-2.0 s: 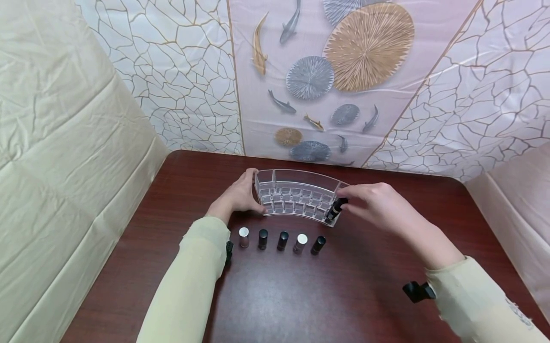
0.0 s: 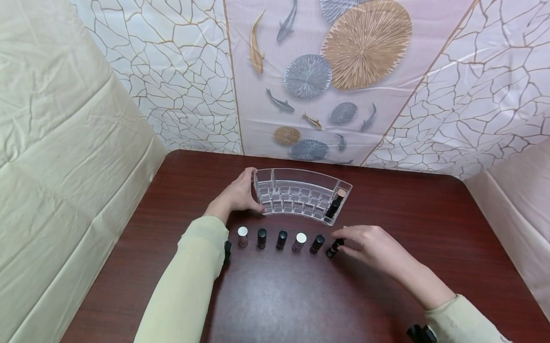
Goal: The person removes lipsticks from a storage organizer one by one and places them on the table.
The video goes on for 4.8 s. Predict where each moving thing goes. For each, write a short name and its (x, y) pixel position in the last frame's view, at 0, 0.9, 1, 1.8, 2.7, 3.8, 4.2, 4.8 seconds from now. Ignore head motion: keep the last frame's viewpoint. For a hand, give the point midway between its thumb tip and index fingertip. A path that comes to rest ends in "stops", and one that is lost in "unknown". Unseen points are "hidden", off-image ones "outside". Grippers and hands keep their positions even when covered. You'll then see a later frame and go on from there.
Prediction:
right hand: (340, 240) (342, 238) (345, 234) (356, 212) (347, 187) (343, 192) (343, 190) (350, 183)

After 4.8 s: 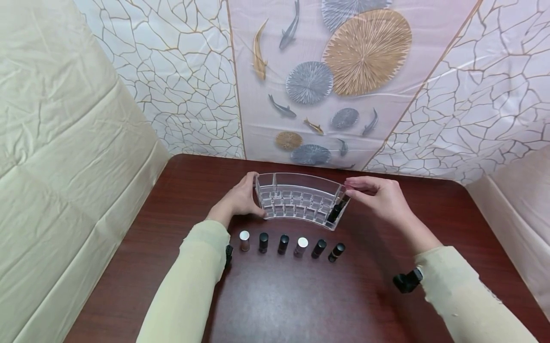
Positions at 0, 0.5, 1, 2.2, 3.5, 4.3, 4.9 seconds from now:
rose-gold square lipstick: (345, 197) (348, 198) (352, 201) (363, 233) (352, 256) stops
right hand: (351, 187) (355, 188) (359, 190) (371, 223) (358, 247) (358, 247) (364, 238)

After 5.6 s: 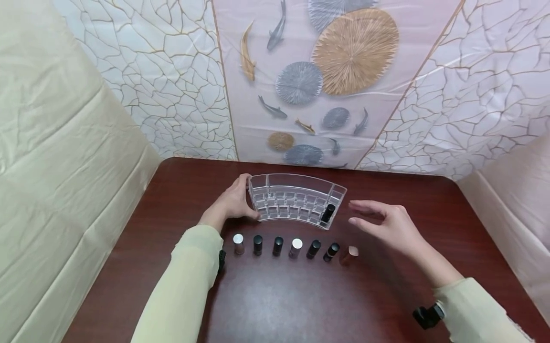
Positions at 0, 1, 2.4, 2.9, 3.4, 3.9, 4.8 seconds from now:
plain black lipstick: (327, 213) (327, 213) (329, 213) (333, 209) (342, 210) (361, 219) (379, 247)
right hand: (355, 213) (341, 201) (334, 206) (341, 200) (351, 202) (371, 211) (391, 240)

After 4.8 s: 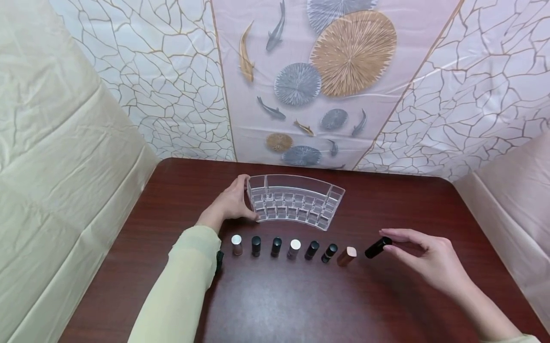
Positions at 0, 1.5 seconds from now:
plain black lipstick: (377, 248) (368, 258)
right hand: (389, 240) (377, 252)

